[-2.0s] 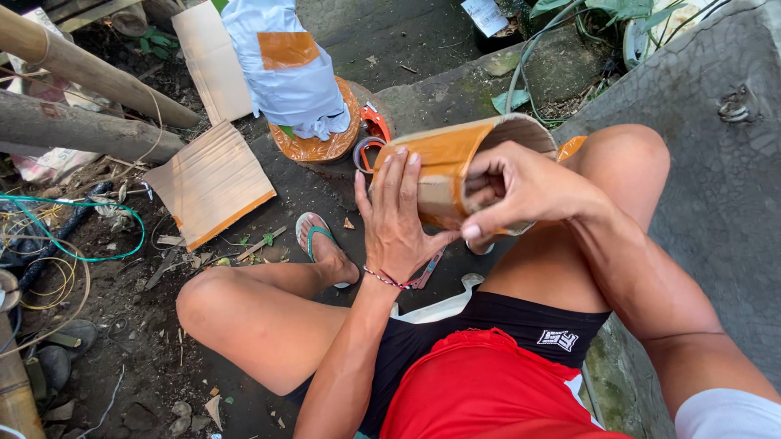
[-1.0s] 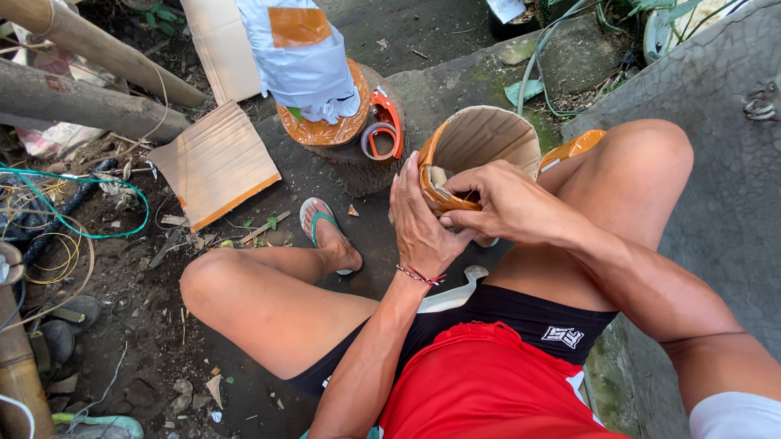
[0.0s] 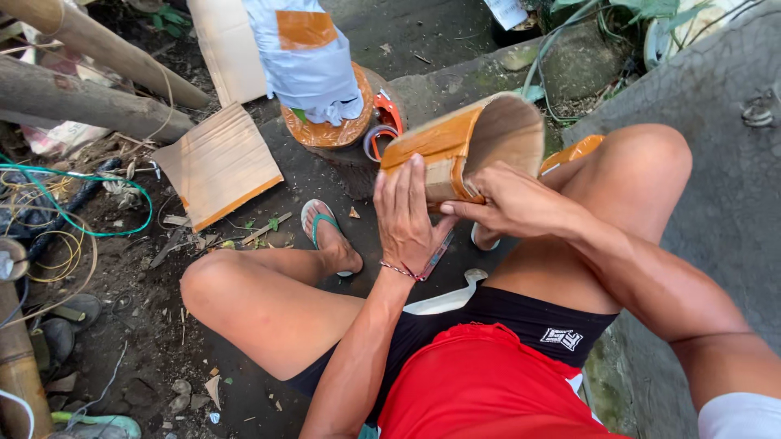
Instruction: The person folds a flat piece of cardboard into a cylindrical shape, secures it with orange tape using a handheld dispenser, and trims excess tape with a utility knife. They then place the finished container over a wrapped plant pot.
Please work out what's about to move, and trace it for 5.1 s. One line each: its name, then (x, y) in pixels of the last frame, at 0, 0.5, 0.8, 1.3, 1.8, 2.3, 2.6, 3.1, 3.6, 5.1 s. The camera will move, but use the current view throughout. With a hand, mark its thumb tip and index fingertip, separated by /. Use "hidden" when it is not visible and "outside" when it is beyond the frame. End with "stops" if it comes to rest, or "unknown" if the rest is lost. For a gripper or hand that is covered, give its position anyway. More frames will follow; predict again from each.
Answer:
taped cardboard tube: (461, 151) (461, 166) (438, 143) (427, 135) (456, 162) (442, 194) (434, 254) (461, 320) (459, 319) (420, 267)
left hand: (459, 208)/(414, 161) (445, 234)/(396, 160) (381, 180)/(372, 163) (447, 216)/(349, 170) (446, 215)/(414, 158) (445, 247)/(416, 162) (438, 302)/(402, 223) (457, 357)/(426, 275) (457, 346)/(422, 278) (474, 342)/(449, 344)
right hand: (446, 214)/(485, 215) (463, 234)/(470, 221) (477, 228)/(475, 213) (464, 199)/(482, 220) (458, 225)/(489, 228) (446, 222)/(454, 225) (464, 279)/(440, 264) (487, 335)/(454, 320) (478, 337)/(448, 318) (449, 319)/(467, 318)

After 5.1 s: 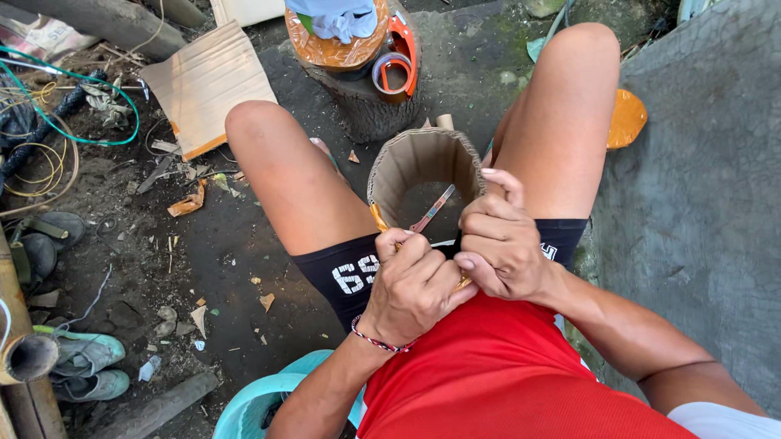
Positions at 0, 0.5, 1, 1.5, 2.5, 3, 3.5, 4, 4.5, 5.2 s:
taped cardboard tube: (427, 201) (438, 225) (455, 239) (445, 240) outside outside outside outside outside outside
left hand: (474, 283)/(448, 281) (462, 314)/(412, 285) (458, 318)/(415, 308) (468, 311)/(391, 241) outside outside outside outside outside outside
right hand: (453, 254)/(470, 256) (492, 259)/(495, 269) (511, 275)/(509, 236) (494, 231)/(465, 154) outside outside outside outside outside outside

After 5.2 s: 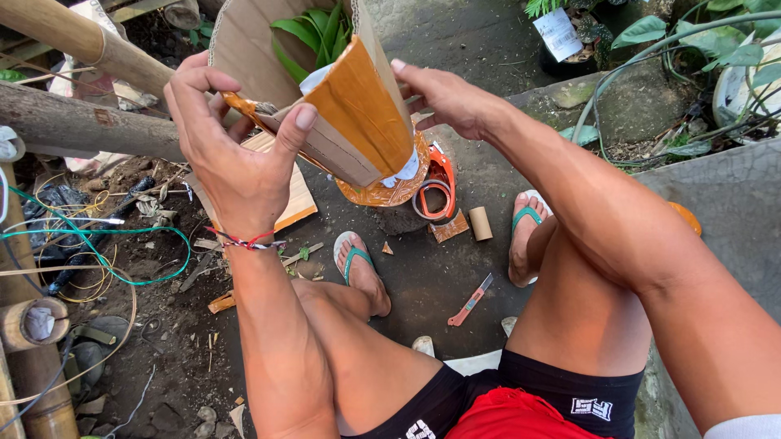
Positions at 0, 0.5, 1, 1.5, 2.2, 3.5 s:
taped cardboard tube: (320, 88) (358, 131) (359, 136) (361, 138) (359, 125) (388, 133)
orange tape dispenser: (436, 190) (436, 190) (436, 190) (436, 190) (436, 190) (527, 180)
white-wrapped potted plant: (348, 104) (348, 104) (348, 104) (348, 104) (348, 104) (372, 129)
left hand: (316, 111)/(235, 87) (370, 175)/(307, 148) (366, 184)/(311, 158) (371, 186)/(316, 154) (300, 124)/(309, 126) (392, 209)/(368, 211)
right hand: (399, 59)/(383, 80) (406, 72)/(397, 101) (392, 83)/(369, 58) (392, 86)/(371, 50) (427, 127)/(437, 94) (517, 174)/(533, 164)

